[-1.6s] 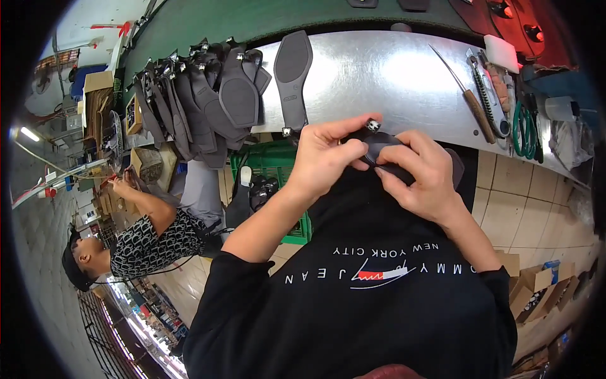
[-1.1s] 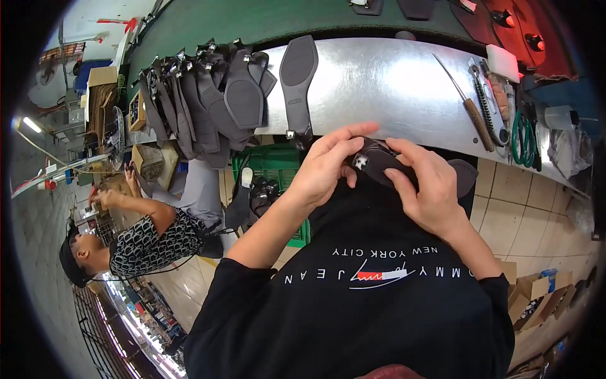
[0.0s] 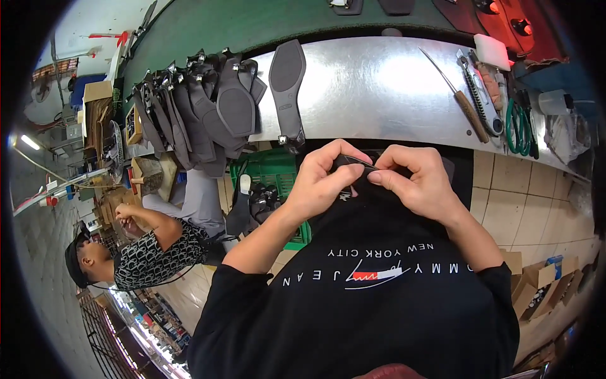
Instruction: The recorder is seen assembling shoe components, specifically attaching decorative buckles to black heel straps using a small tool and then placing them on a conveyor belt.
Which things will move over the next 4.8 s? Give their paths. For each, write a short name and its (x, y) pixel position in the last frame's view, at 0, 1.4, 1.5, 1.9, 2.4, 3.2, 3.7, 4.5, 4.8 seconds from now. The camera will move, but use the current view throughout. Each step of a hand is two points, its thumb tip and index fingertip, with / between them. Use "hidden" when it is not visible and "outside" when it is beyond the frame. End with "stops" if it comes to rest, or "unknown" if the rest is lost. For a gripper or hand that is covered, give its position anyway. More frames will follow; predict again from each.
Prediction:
black sole with heel attached: (383, 171) (387, 99) (389, 97) (392, 102) (407, 103) (295, 81) (273, 84) stops
wooden-handled metal tool: (458, 96) (378, 140) (360, 160) (380, 141) (344, 183) (343, 172) (434, 94) (448, 76) (454, 77)
flat black shoe sole: (347, 8) (347, 8) (347, 8) (347, 8) (347, 8) (347, 8) (347, 8) (347, 8) outside
glossy black shoe heel: (339, 3) (339, 3) (339, 3) (339, 3) (339, 3) (339, 3) (339, 3) outside outside
left hand: (358, 165)/(365, 161) (320, 114)/(341, 120) (307, 110)/(339, 120) (279, 114)/(331, 124) (268, 108)/(324, 121) (271, 91)/(304, 112) (275, 78)/(255, 75) (334, 0)/outside outside
right hand: (377, 178)/(383, 173) (381, 149)/(369, 134) (370, 159)/(362, 136) (386, 144)/(376, 158) (355, 189)/(356, 184) (357, 175)/(362, 177) (443, 106)/(436, 97) (451, 95)/(451, 62) (465, 92)/(464, 78)

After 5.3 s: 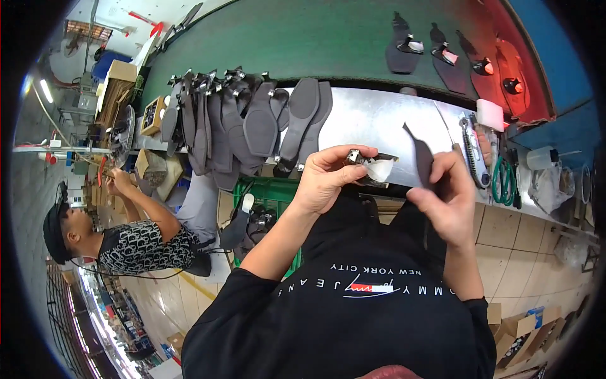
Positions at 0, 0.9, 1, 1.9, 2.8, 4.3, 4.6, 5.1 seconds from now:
flat black shoe sole: (424, 169) (397, 196) (397, 196) (400, 195) (395, 200) (389, 202) (387, 148) (378, 126)
glossy black shoe heel: (372, 164) (365, 175) (366, 177) (380, 180) (380, 180) (360, 214) (315, 174) (338, 173)
left hand: (362, 172)/(367, 150) (358, 189)/(364, 164) (359, 191)/(366, 164) (362, 188)/(380, 165) (368, 192)/(382, 166) (373, 196)/(378, 196) (326, 158)/(334, 150) (338, 150)/(347, 151)
right hand: (415, 192)/(437, 179) (399, 213)/(401, 179) (399, 214)/(400, 179) (397, 203)/(398, 181) (388, 216)/(393, 202) (389, 205)/(400, 203) (436, 145)/(441, 131) (452, 151)/(452, 145)

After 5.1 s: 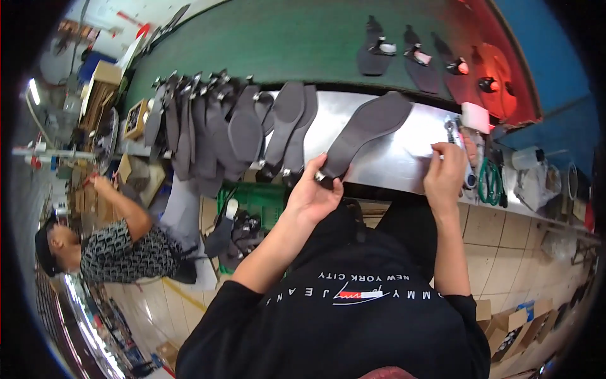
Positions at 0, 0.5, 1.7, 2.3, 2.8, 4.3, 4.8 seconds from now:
wooden-handled metal tool: (441, 156) (363, 191) (344, 206) (343, 202) (404, 165) hidden (443, 156)
flat black shoe sole: (363, 131) (388, 142) (399, 179) (333, 111) (292, 112) stops
glossy black shoe heel: (324, 178) (339, 189) (326, 190) (333, 190) (261, 148) stops
flat black shoe sole: (374, 51) (374, 51) (374, 51) (374, 51) (374, 51) (418, 169) (395, 181)
glossy black shoe heel: (383, 47) (383, 47) (383, 47) (383, 47) (383, 47) (381, 169) (354, 190)
left hand: (323, 155)/(332, 156) (341, 160)/(346, 166) (285, 151)/(335, 172) (319, 143)/(325, 168) (248, 128)/(247, 130) (375, 166)/(377, 147) (345, 188)/(350, 168)
right hand: (437, 155)/(437, 149) (371, 200)/(369, 172) (356, 214)/(350, 212) (352, 212)/(354, 210) (413, 174)/(408, 170) (440, 158)/(430, 139) (389, 207)/(401, 190)

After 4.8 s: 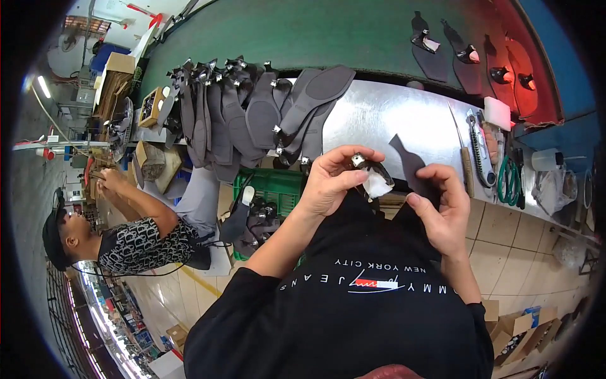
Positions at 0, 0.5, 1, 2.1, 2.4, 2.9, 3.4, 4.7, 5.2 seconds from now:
flat black shoe sole: (416, 171) (415, 178) (404, 186) (402, 190) (401, 195) (405, 195) (406, 190) (395, 198) (394, 201)
glossy black shoe heel: (373, 178) (375, 175) (374, 171) (372, 174) (373, 183) (379, 192) (383, 181) (369, 186) (366, 203)
left hand: (364, 176)/(371, 155) (360, 155)/(376, 151) (365, 175)/(374, 153) (368, 184)/(373, 160) (362, 193)/(373, 168) (363, 197)/(380, 179) (368, 186)/(384, 163) (364, 177)/(379, 161) (369, 193)/(383, 185)
right hand: (408, 198)/(421, 181) (415, 199)/(421, 166) (410, 207)/(412, 176) (406, 208)/(407, 177) (403, 208)/(404, 181) (402, 208)/(403, 183) (403, 199)/(402, 186) (386, 216)/(389, 203) (390, 206)/(401, 203)

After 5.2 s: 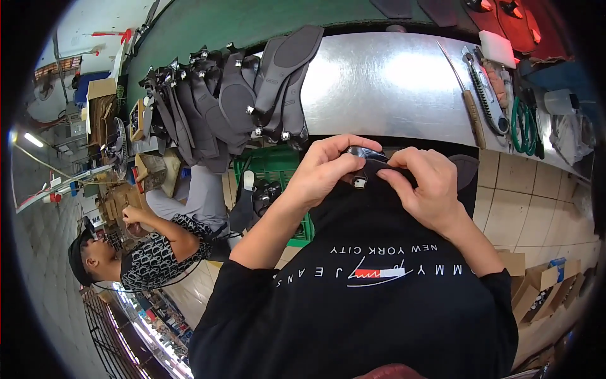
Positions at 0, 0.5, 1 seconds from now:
flat black shoe sole: (388, 168) (390, 168) (375, 92)
glossy black shoe heel: (361, 171) (353, 180) (310, 146)
left hand: (361, 160)/(376, 148) (370, 160)/(371, 155) (312, 122)/(315, 113)
right hand: (387, 172)/(400, 167) (383, 171)/(393, 162) (439, 90)/(447, 71)

